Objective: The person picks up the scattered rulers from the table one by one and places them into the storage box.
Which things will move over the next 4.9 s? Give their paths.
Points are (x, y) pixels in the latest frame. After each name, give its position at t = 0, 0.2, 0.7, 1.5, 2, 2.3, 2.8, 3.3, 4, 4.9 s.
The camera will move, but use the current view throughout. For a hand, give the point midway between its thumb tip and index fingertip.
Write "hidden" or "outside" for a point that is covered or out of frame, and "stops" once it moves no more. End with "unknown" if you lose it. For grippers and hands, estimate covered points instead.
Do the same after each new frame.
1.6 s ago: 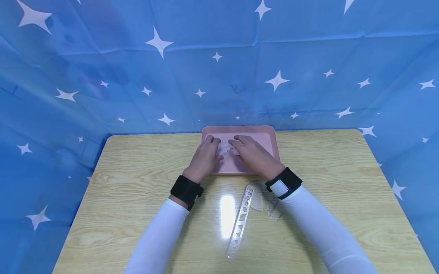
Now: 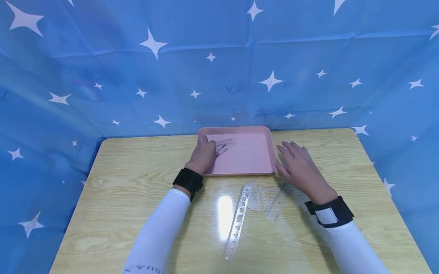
clear straight stencil ruler: (237, 222) (237, 222) (237, 222) (237, 222) (237, 222) (237, 222) (237, 222) (237, 222) (237, 218) (229, 208)
left hand: (215, 149) (215, 149) (218, 150) (223, 161) (224, 173) (228, 185) (236, 208) (239, 222) (237, 222) (226, 213)
right hand: (276, 156) (278, 158) (269, 168) (242, 201) (238, 206) (237, 206) (238, 204) (239, 201) stops

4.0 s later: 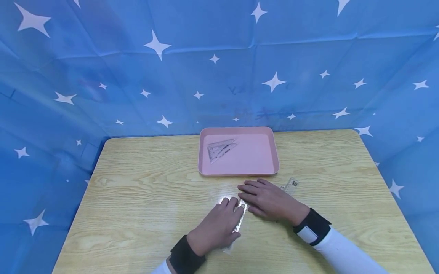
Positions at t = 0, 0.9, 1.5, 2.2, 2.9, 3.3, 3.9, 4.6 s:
clear straight stencil ruler: (239, 218) (231, 208) (222, 201) (219, 197) (216, 195) stops
left hand: (240, 222) (228, 213) (222, 205) (216, 198) (208, 195) (207, 198) (205, 199) (201, 198)
right hand: (241, 201) (242, 199) (241, 197) (238, 192) (235, 187) stops

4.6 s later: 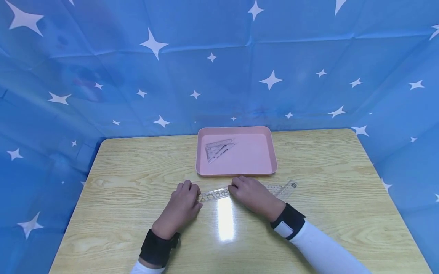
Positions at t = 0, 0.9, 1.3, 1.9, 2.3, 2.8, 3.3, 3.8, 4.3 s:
clear straight stencil ruler: (211, 196) (212, 193) (214, 192) (219, 183) (224, 172) (231, 162) (233, 163) (235, 166) (235, 166)
left hand: (199, 199) (196, 193) (197, 189) (203, 180) (206, 171) (214, 162) (216, 162) (217, 164) (218, 165)
right hand: (233, 187) (232, 187) (230, 188) (235, 176) (241, 167) (248, 159) (249, 160) (251, 161) (252, 163)

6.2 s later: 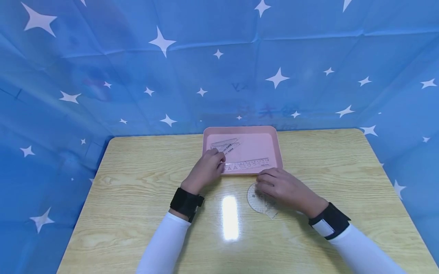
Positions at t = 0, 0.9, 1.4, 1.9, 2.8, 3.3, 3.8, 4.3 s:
clear semicircular protractor: (257, 199) (255, 198) (248, 197) (244, 197) (238, 195) (236, 192) stops
left hand: (222, 163) (223, 171) (222, 178) (222, 190) (233, 201) (229, 194) stops
right hand: (258, 188) (259, 194) (255, 194) (251, 195) (244, 191) (239, 191) stops

